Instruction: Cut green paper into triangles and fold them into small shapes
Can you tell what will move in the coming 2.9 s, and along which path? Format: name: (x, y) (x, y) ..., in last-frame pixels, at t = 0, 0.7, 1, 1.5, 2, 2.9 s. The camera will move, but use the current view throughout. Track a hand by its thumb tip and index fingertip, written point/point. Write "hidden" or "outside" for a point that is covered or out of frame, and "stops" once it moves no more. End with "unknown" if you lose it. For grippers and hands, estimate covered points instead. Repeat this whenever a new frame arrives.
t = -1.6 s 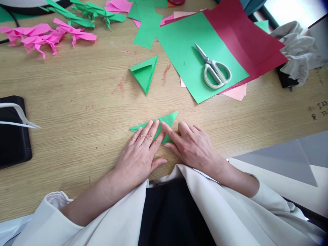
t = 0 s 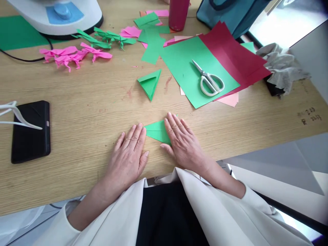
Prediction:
folded green paper triangle: (159, 131) (164, 132) (162, 130) (159, 134) (154, 133) (152, 132)
left hand: (146, 152)/(147, 129) (145, 145)/(145, 128) (147, 137)/(146, 123) (152, 132)/(148, 127) (152, 121)/(155, 119) (132, 123)/(127, 127)
right hand: (160, 147)/(164, 121) (182, 157)/(178, 136) (174, 164)/(170, 143) (169, 165)/(167, 145) (163, 147)/(158, 132) (164, 146)/(157, 132)

